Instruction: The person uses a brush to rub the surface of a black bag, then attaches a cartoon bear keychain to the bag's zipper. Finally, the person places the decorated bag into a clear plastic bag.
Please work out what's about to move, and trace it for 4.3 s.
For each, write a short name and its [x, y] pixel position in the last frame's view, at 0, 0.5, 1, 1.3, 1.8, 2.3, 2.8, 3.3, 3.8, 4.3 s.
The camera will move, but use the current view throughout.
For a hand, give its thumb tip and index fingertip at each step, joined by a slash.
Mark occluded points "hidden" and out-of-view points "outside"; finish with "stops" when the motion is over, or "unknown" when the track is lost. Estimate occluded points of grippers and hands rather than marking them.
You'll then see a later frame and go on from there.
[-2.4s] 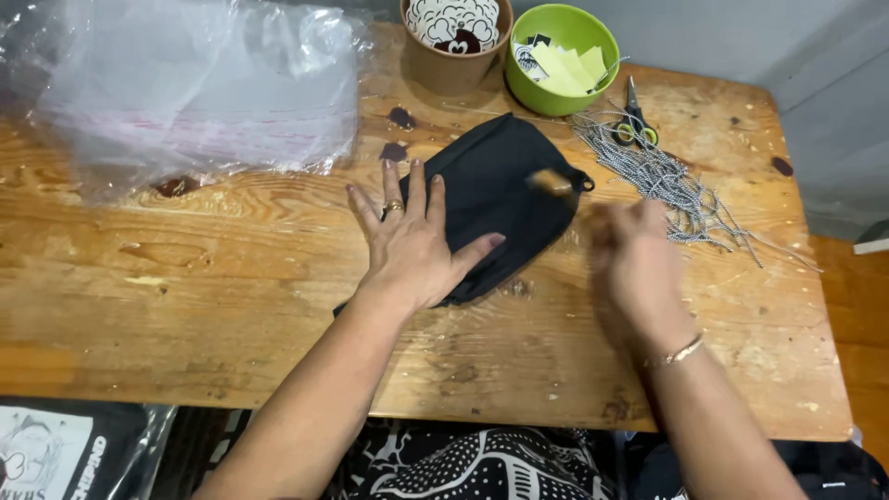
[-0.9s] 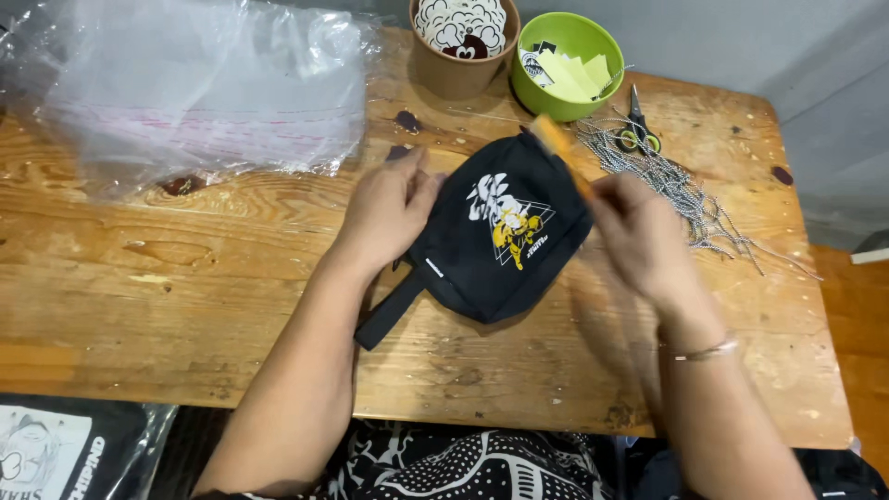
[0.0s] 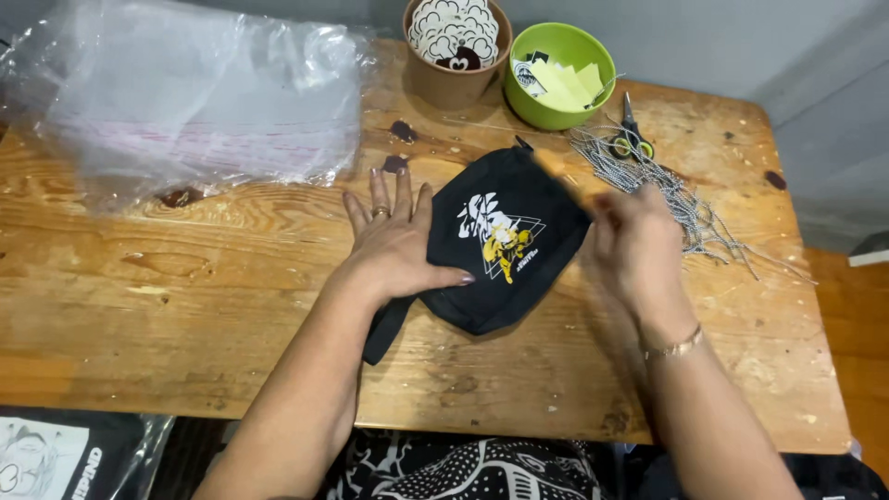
black zippered pouch with printed graphic: [503, 240] [490, 242] [474, 236] [478, 235] [495, 235] stops
orange toothbrush: [583, 201] [529, 255] [573, 208] [571, 232] [614, 217] [619, 233] stops
left hand: [470, 285]/[423, 188] [457, 284]/[430, 190] [426, 262]/[382, 215] [405, 228]/[389, 197] [509, 252]/[445, 196] [511, 241]/[484, 194] [476, 247]/[475, 199] [493, 243]/[475, 195] [480, 251]/[478, 205] [485, 247]/[478, 207]
right hand: [592, 213]/[595, 205] [544, 264]/[538, 252] [559, 225]/[573, 221] [571, 247]/[584, 258] [617, 233]/[627, 227] [522, 238]/[522, 195] [462, 252]/[483, 201] [495, 267]/[541, 220] [470, 252]/[488, 210] [485, 266]/[491, 227]

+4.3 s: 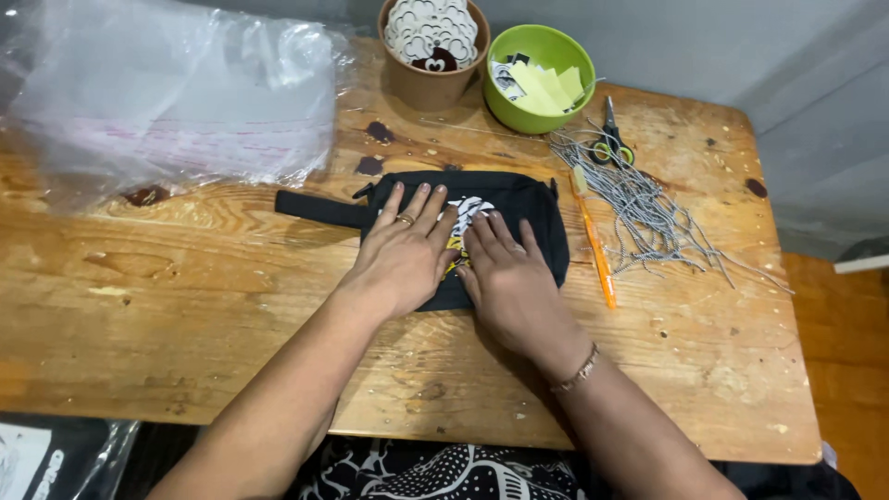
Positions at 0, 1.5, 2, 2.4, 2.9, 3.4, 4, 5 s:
silver ball chain: hidden [610, 176] [588, 162] [479, 203] [455, 179] [463, 168] hidden [499, 91]
left hand: [459, 251]/[454, 210] [435, 196]/[428, 183] [462, 187]/[458, 182] [468, 192]/[468, 197] [459, 183]/[456, 206] [446, 150]/[448, 173] [417, 54]/[432, 37] [448, 23]/[433, 10]
right hand: [457, 271]/[465, 231] [600, 177]/[600, 172] [582, 162]/[579, 155] [489, 210]/[485, 206] [500, 198]/[496, 154] [475, 185]/[472, 169] [459, 60]/[459, 38] [468, 13]/[477, 13]

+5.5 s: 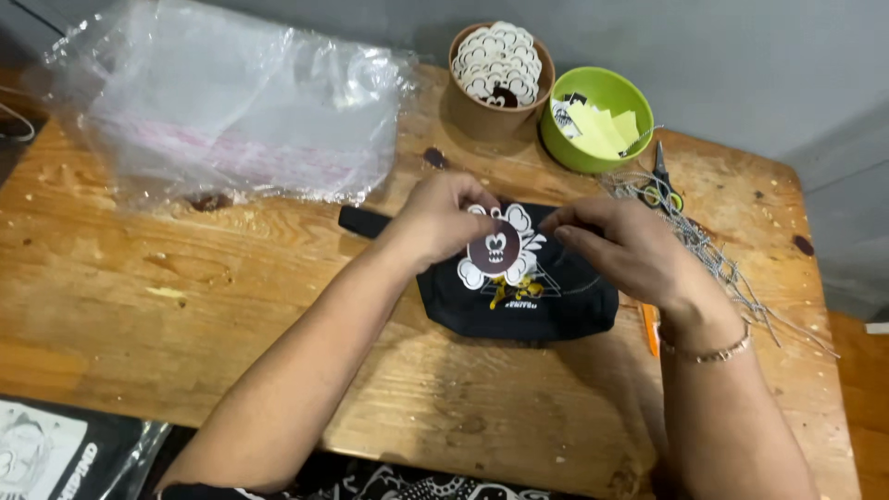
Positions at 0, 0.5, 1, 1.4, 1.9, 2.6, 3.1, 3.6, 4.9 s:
brown and white cartoon keychain tag: [495, 247] [512, 268] [513, 272] [512, 267] [517, 268] [520, 267] [530, 273] [532, 283] [542, 271]
silver ball chain: [572, 285] [539, 241] [534, 241] [521, 246] [524, 247] [531, 247] stops
left hand: [496, 228]/[498, 209] [507, 247]/[508, 234] [508, 250]/[514, 234] [510, 251]/[518, 227] [516, 254]/[514, 233] [520, 259]/[530, 236] [526, 261]/[539, 244] [530, 257]/[534, 242] [526, 248]/[531, 232]
right hand: [557, 224]/[543, 225] [545, 235]/[533, 223] [538, 241]/[534, 233] [527, 251]/[527, 246] [530, 248]/[530, 245] [534, 248]/[541, 252] [547, 255]/[546, 257] [543, 261]/[538, 258] [546, 250]/[533, 239]

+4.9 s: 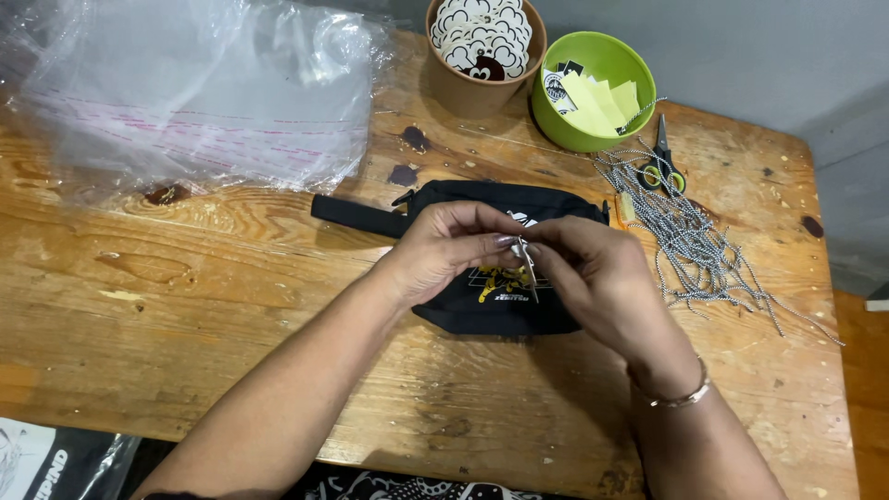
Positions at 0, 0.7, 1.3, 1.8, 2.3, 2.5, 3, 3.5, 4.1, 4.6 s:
brown and white cartoon keychain tag: [529, 268] [511, 272] [516, 285] [511, 280] [509, 260] [509, 258] [515, 269] [516, 273] [507, 275] [522, 270]
silver ball chain: [521, 243] [557, 300] [511, 249] [500, 241] [502, 231] [500, 223] [509, 236] [509, 235] [506, 234] [501, 229]
left hand: [513, 243]/[518, 225] [488, 227]/[518, 220] [492, 235]/[505, 195] [467, 221]/[471, 180] [469, 211]/[465, 172] [474, 215]/[466, 173] [499, 223]/[494, 186] [507, 226]/[515, 197] [507, 233]/[498, 228] [488, 216]/[491, 216]
right hand: [533, 247]/[519, 235] [558, 288]/[553, 263] [521, 263]/[506, 225] [514, 259]/[507, 242] [531, 226]/[509, 213] [532, 230]/[510, 218] [509, 248]/[505, 233] [506, 237]/[504, 231] [499, 238]/[493, 235] [518, 247]/[510, 220]

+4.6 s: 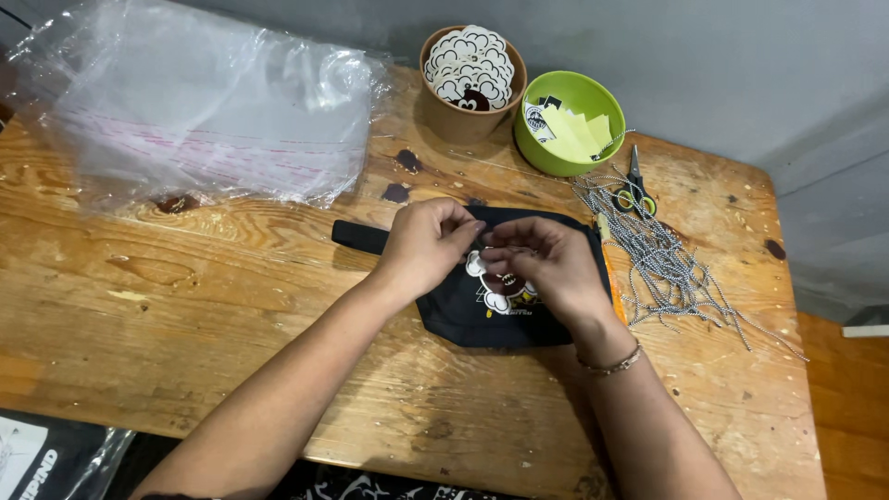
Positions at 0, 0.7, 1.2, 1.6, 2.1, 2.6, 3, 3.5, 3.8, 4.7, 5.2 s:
black zippered pouch with printed graphic: [511, 278] [511, 278] [504, 281] [502, 285] [504, 284] [502, 286] [517, 289] [540, 291] [536, 292] [521, 281] [515, 288]
brown and white cartoon keychain tag: [504, 279] [505, 284] [517, 308] [513, 301] [508, 291] [503, 281] [495, 278] [484, 274] [495, 283] [510, 265] [499, 267]
silver ball chain: [485, 240] [495, 238] [481, 240] [481, 239] [484, 236] [487, 233] [476, 240] [460, 239] [464, 238] [497, 249] [452, 230]
left hand: [473, 228]/[476, 228] [455, 196]/[450, 191] [457, 222]/[452, 218] [449, 216]/[449, 204] [421, 233]/[421, 225] [440, 233]/[435, 226] [459, 236]/[461, 229] [454, 245]/[457, 241] [460, 247]/[463, 233] [448, 225]/[448, 218] [454, 228]/[457, 222]
right hand: [501, 257]/[494, 233] [496, 252]/[492, 252] [484, 246]/[482, 242] [486, 243]/[483, 241] [488, 244]/[484, 242] [497, 236]/[485, 234] [482, 247]/[476, 234] [470, 239]/[462, 233] [473, 239]/[468, 236] [514, 244]/[516, 248] [467, 236]/[465, 233]

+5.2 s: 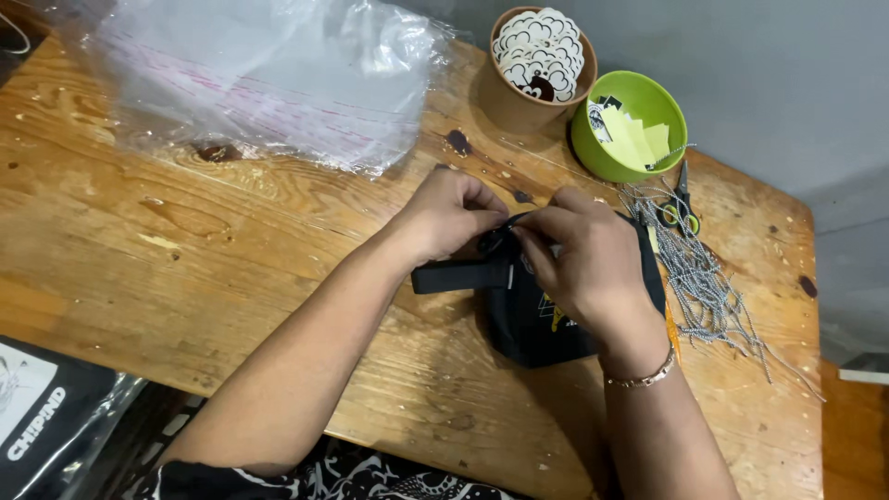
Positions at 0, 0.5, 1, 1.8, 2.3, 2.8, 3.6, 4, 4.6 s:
black zippered pouch with printed graphic: [563, 292] [559, 285] [564, 285] [575, 290] [577, 289] [583, 290] [591, 295] [596, 298] [595, 301]
brown and white cartoon keychain tag: [551, 269] [538, 269] [540, 264] [551, 295] [548, 298] hidden hidden [559, 274] [562, 277]
left hand: [503, 221]/[505, 214] [497, 210]/[503, 205] [498, 211]/[504, 203] [504, 223]/[507, 221] [500, 227]/[502, 233] [500, 228]/[500, 233] [505, 233]/[506, 234] [509, 238]/[509, 239] [509, 230]/[505, 244]
right hand: [524, 232]/[522, 229] [518, 217]/[512, 218] [512, 212]/[513, 210] [519, 221]/[516, 215] [512, 222]/[511, 218] [511, 225]/[514, 222] [511, 238]/[508, 231] [514, 242]/[514, 233] [510, 245]/[518, 238]

